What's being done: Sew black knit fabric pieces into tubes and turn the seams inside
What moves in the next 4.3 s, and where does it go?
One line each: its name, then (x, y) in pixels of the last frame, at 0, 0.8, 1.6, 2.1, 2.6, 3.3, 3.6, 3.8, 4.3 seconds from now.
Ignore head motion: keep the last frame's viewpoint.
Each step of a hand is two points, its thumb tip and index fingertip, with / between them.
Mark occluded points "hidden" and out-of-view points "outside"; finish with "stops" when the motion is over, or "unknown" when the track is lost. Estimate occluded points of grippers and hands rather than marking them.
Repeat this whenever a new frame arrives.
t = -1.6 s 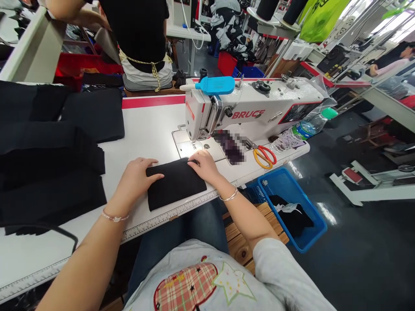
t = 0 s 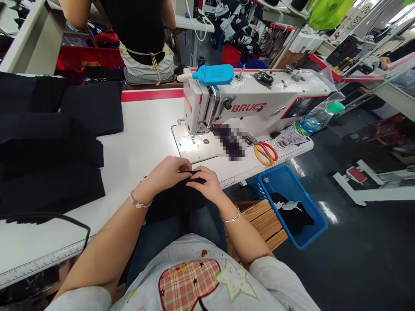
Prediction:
folded black knit fabric piece: (175, 198) (179, 197) (177, 194) (178, 191) (165, 183) (173, 175) stops
left hand: (191, 173)/(190, 174) (190, 176)/(189, 173) (166, 179)/(163, 182) (157, 178)/(155, 182) unknown
right hand: (186, 182)/(189, 181) (187, 176)/(190, 176) (194, 170)/(194, 172) (198, 168)/(197, 170) (187, 187)/(188, 191) (192, 181)/(194, 183) (193, 182)/(194, 184) (192, 183)/(193, 184) (192, 186)/(188, 183)

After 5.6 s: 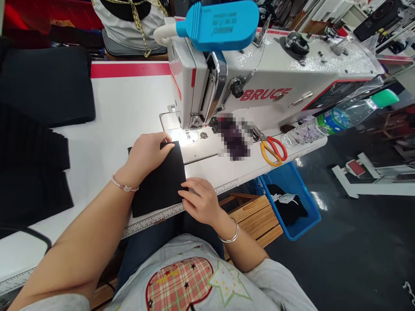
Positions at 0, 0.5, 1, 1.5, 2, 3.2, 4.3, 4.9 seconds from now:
folded black knit fabric piece: (158, 181) (158, 179) (158, 181) (165, 181) (166, 180) (168, 180) (171, 185) (167, 169)
left hand: (172, 145)/(170, 146) (169, 144)/(168, 147) (165, 146)/(166, 147) (181, 147)/(180, 150) (176, 148)/(176, 151) (176, 147)/(176, 149) (181, 150)/(183, 157) (184, 180)/(188, 181)
right hand: (185, 197)/(177, 196) (183, 197)/(176, 196) (182, 197)/(177, 196) (187, 196)/(181, 195) (185, 196)/(180, 195) (190, 196)/(183, 192) (196, 193)/(187, 191) (198, 195)/(191, 193)

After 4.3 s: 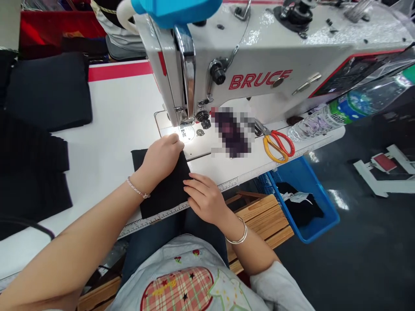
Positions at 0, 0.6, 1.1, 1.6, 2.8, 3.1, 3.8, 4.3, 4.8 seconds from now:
folded black knit fabric piece: (164, 185) (159, 169) (161, 171) (159, 166) stops
left hand: (175, 149)/(178, 156) (178, 180)/(183, 181) (185, 204)/(186, 187) (180, 196)/(184, 182) (176, 200)/(183, 194) stops
right hand: (190, 193)/(182, 191) (192, 195)/(185, 193) (193, 202)/(188, 199) (188, 202)/(184, 195) (188, 202)/(184, 196) (188, 203)/(183, 196) (190, 203)/(184, 197) (189, 203)/(184, 197) (192, 203)/(185, 194)

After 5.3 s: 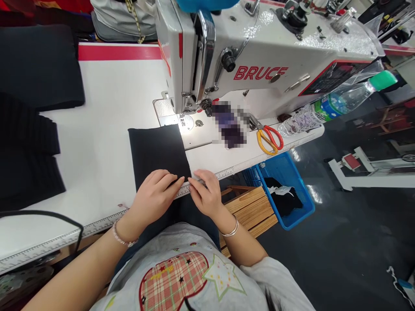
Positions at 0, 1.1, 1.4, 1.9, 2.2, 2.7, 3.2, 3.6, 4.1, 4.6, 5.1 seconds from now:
folded black knit fabric piece: (159, 155) (161, 157) (160, 157) (161, 158) (160, 157) (162, 163) (161, 161) (162, 161) (162, 163) (160, 165) (168, 169)
left hand: (177, 185)/(184, 179) (178, 187)/(186, 182) (180, 186)/(185, 180) (181, 187)/(188, 180) (181, 188)/(185, 179) (174, 138)/(173, 132) (172, 134)/(170, 126) (175, 134)/(164, 138) (180, 142)/(168, 139) (181, 143)/(169, 139) (182, 142)/(173, 144)
right hand: (192, 186)/(187, 180) (189, 189)/(183, 184) (189, 190)/(184, 184) (194, 191)/(186, 185) (190, 188)/(184, 180) (190, 185)/(184, 180) (188, 182)/(184, 180) (186, 183)/(183, 178) (182, 184)/(181, 177) (181, 182)/(179, 176) (194, 185)/(190, 181)

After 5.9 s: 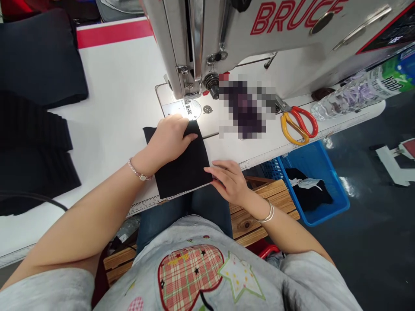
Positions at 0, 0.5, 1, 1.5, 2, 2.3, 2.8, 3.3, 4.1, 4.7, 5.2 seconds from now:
folded black knit fabric piece: (180, 164) (177, 152) (178, 146) (180, 144) (181, 145) (182, 146) (183, 149) (183, 148) (183, 150) (181, 152) (173, 151)
left hand: (194, 134)/(188, 134) (201, 188)/(206, 175) (192, 171)/(196, 156) (193, 171)/(193, 151) (191, 169)/(188, 158) (190, 172)/(191, 166) (194, 174)/(192, 177) (195, 173)/(192, 176) (189, 178)/(194, 178) (188, 186)/(195, 184) (193, 172)/(186, 173)
right hand: (213, 179)/(206, 170) (209, 169)/(203, 167) (201, 171)/(197, 161) (193, 163)/(194, 164) (187, 163)/(204, 165) (195, 169)/(198, 167) (197, 176)/(201, 175) (195, 173)/(200, 172) (201, 181)/(203, 179) (208, 180)/(206, 183) (205, 182)/(200, 183)

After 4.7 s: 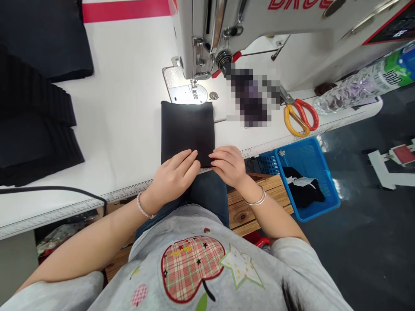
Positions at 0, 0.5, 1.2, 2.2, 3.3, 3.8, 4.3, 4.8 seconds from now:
folded black knit fabric piece: (187, 134) (180, 132) (181, 143) (180, 143) (182, 142) (182, 143) (184, 142) (185, 148)
left hand: (193, 168)/(199, 167) (198, 154)/(191, 155) (194, 111)/(194, 104) (187, 107)/(183, 114) (186, 108)/(182, 113) (186, 107)/(183, 112) (187, 105)/(196, 105) (190, 123)/(203, 128)
right hand: (212, 163)/(210, 167) (209, 166)/(204, 167) (205, 167)/(204, 162) (203, 158)/(199, 155) (202, 159)/(199, 157) (203, 159)/(200, 156) (206, 156)/(204, 155) (207, 158)/(204, 156)

